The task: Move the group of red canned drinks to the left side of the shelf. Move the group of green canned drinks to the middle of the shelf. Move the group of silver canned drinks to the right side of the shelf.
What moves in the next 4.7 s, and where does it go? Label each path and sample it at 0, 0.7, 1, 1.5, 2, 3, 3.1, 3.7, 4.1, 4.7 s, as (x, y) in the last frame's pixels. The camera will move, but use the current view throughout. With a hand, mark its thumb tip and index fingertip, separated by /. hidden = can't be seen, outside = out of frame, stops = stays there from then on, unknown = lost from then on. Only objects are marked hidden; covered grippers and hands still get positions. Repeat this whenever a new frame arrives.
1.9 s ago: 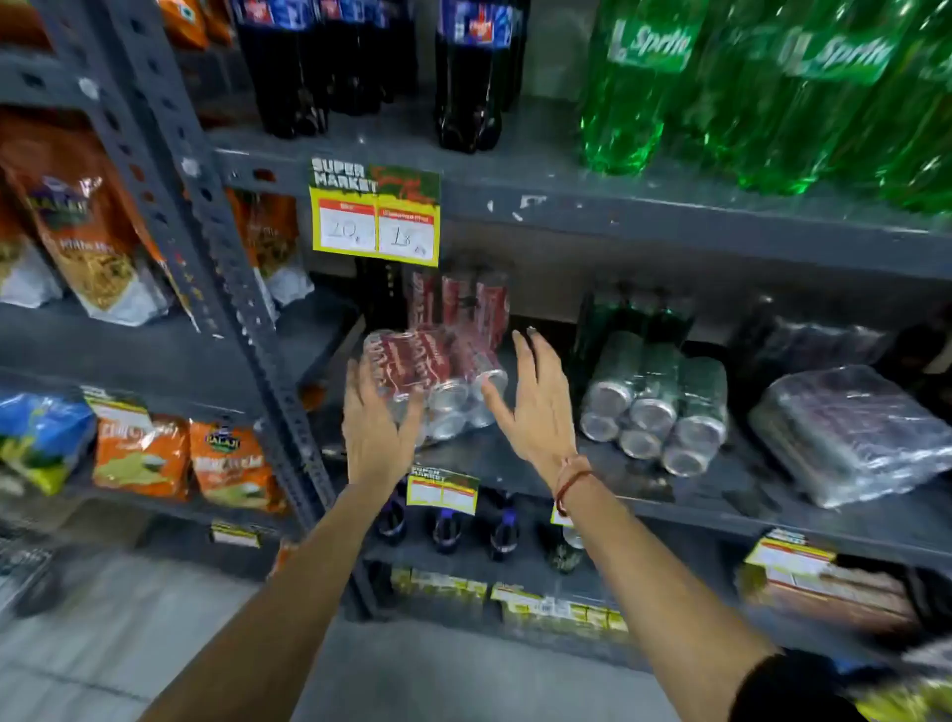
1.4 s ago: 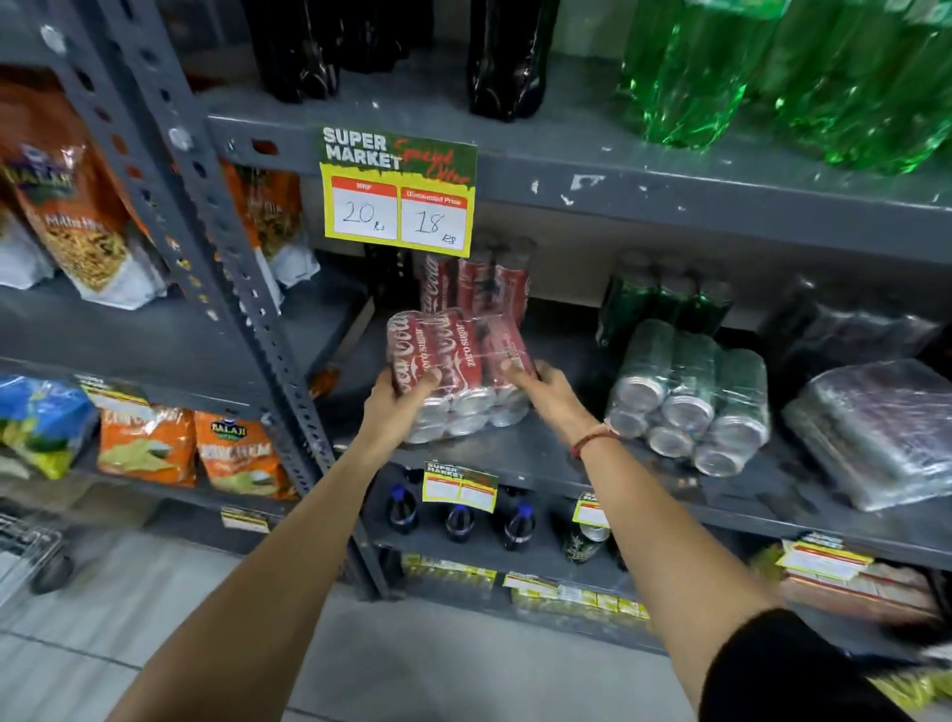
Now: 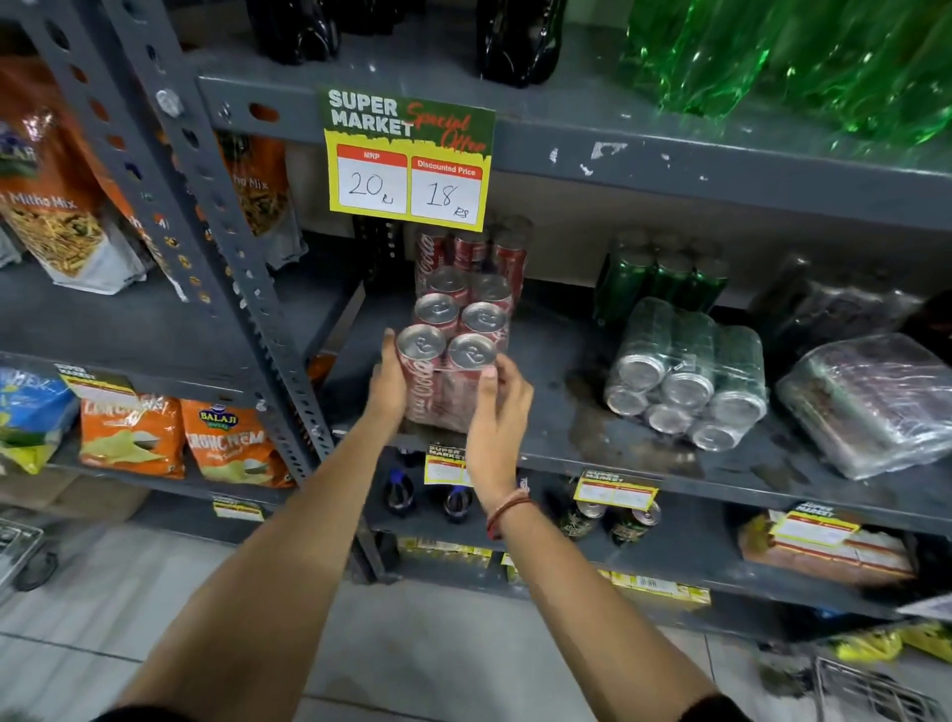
six-pack of red Coca-Cola cans: (454, 350) (447, 337) (449, 337) (417, 336) stops
six-pack of green cans: (686, 374) (686, 374) (686, 374) (684, 371) (681, 370) (692, 367) (692, 366) (693, 377) (694, 375) (723, 375)
left hand: (393, 315)/(424, 351) (443, 383)/(398, 354) (420, 378)/(397, 346) (601, 356)/(599, 364) (677, 350)/(652, 347) (672, 431)/(645, 414) (686, 418)/(651, 401) (602, 345)/(610, 352) (688, 387)/(631, 382) (779, 331)/(741, 310)
right hand: (486, 372)/(487, 359) (490, 321)/(510, 298) (482, 348)/(515, 317) (735, 337)/(764, 336) (739, 368)/(726, 390) (783, 299)/(730, 315) (781, 297)/(731, 316) (778, 396)/(756, 392) (755, 337)/(733, 348) (924, 345)/(930, 348)

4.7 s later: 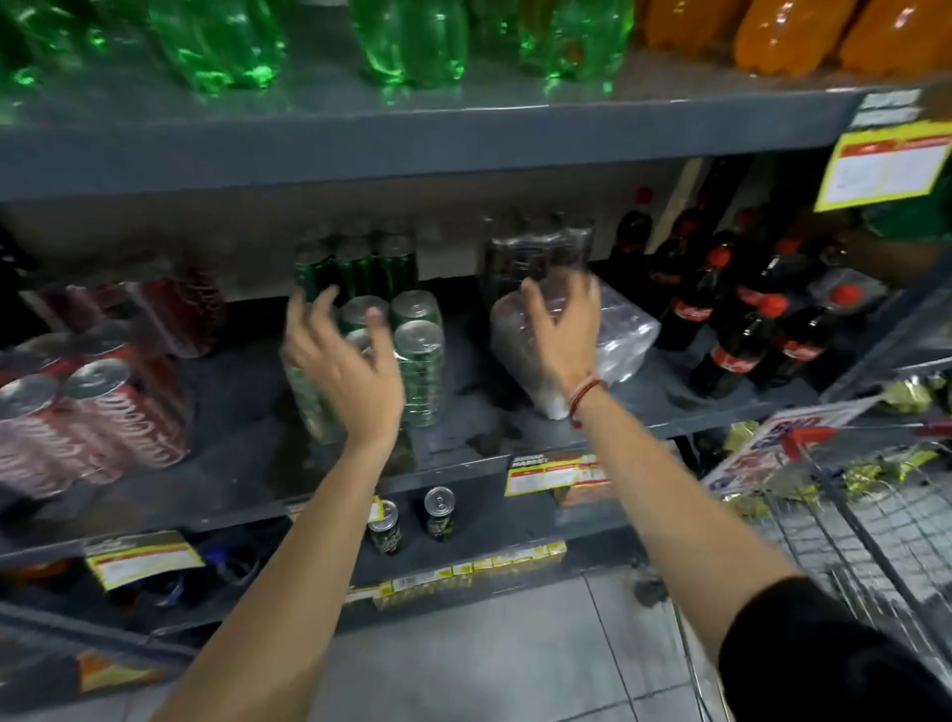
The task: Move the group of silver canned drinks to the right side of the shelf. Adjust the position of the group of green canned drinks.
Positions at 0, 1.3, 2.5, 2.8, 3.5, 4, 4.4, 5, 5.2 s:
six-pack of silver Diet Coke cans: (576, 342) (557, 337) (570, 342) (562, 343) (571, 332) (576, 344) (592, 361) (602, 361) (602, 361)
left hand: (365, 310)/(336, 297) (540, 378)/(505, 332) (512, 329)/(505, 319) (634, 400)/(547, 365) (557, 397)/(517, 356) (552, 425)/(514, 369) (557, 441)/(525, 388) (476, 420)/(463, 402) (350, 437)/(342, 440)
right hand: (527, 283)/(549, 281) (640, 350)/(650, 338) (651, 285)/(645, 287) (594, 279)/(607, 267) (635, 333)/(632, 322) (615, 409)/(636, 357) (629, 426)/(648, 377) (566, 449)/(571, 444) (459, 432)/(476, 411)

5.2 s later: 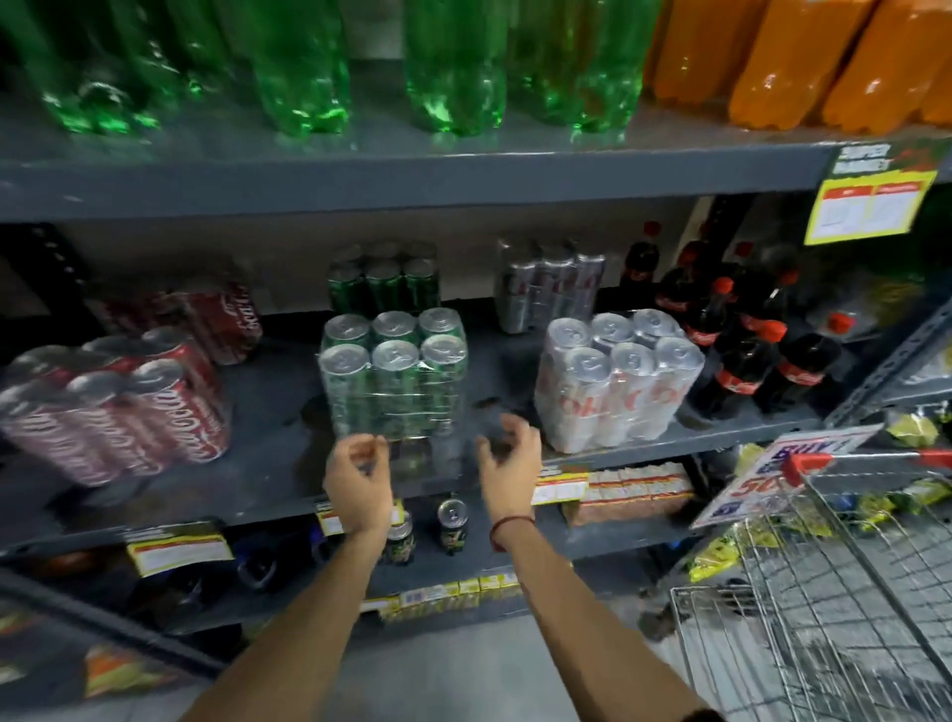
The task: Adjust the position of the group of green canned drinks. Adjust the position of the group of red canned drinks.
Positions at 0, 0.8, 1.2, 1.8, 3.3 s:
six-pack of red Coca-Cola cans: (119, 406) (119, 406) (119, 406) (119, 406) (198, 427)
six-pack of green cans: (393, 372) (402, 400) stops
left hand: (380, 440)/(371, 442) (363, 482)/(332, 429) (364, 486)/(332, 436) (107, 497)/(99, 486) (77, 534)/(38, 485)
right hand: (481, 440)/(497, 421) (441, 465)/(469, 407) (444, 473)/(476, 417) (287, 467)/(299, 457) (168, 515)/(211, 452)

